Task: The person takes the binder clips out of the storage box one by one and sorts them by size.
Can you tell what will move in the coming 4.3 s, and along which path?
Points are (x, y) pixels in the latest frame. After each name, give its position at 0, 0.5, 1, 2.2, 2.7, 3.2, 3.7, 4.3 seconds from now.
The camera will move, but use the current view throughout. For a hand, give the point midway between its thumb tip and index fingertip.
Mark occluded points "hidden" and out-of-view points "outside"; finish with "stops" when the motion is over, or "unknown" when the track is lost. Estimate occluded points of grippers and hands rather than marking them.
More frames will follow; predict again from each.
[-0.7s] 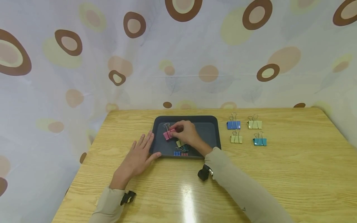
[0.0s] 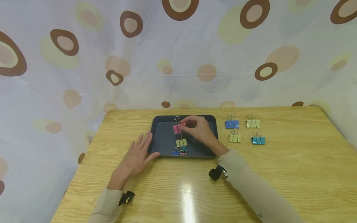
large pink binder clip: (179, 128) (190, 129) (203, 131) (248, 122) (261, 120) (268, 121) (271, 123) (271, 124)
right hand: (184, 126) (195, 127) (208, 128) (252, 119) (265, 118) (272, 119) stops

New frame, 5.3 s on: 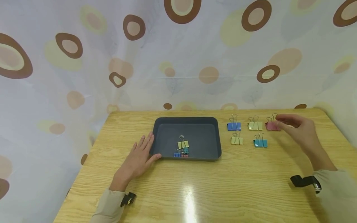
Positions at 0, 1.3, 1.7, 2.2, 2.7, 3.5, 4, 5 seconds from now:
medium yellow binder clip: (183, 144) (183, 144) (183, 144) (183, 144) (183, 144) (183, 146) (184, 143) (194, 139)
right hand: (276, 120) (218, 125) (201, 129) (193, 137) (189, 141) (188, 143) (189, 141) (199, 136)

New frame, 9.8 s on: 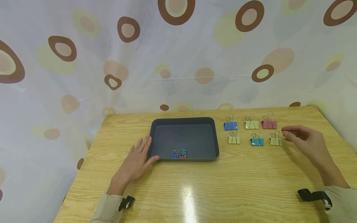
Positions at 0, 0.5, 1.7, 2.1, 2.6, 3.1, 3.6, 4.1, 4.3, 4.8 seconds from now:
small teal binder clip: (184, 152) (184, 152) (184, 152) (184, 152) (184, 152) (183, 152) (185, 152) (186, 142) (191, 144) (206, 145)
right hand: (283, 131) (262, 134) (208, 141) (193, 142) (187, 149) (187, 151) (188, 150) (189, 142) (195, 143) (209, 144)

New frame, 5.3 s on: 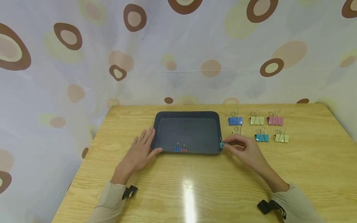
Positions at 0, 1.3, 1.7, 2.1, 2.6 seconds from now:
small teal binder clip: (223, 145) (239, 151) (239, 151) (240, 151) hidden
right hand: (226, 143) (242, 148) (242, 147) (243, 143) (230, 143)

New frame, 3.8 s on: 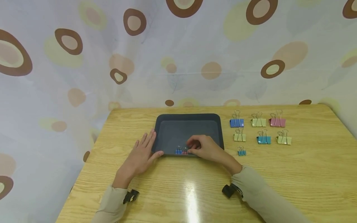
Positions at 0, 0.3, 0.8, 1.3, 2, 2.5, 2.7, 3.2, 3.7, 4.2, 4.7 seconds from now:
small pink binder clip: (185, 152) (186, 152) (185, 151) (188, 144) (205, 146) (221, 147) (227, 148) (242, 148) (253, 150) (261, 152) (267, 154)
right hand: (192, 147) (190, 149) (190, 148) (193, 143) (209, 143) (224, 145) (231, 146) (245, 146) (255, 148) (263, 149) (268, 151)

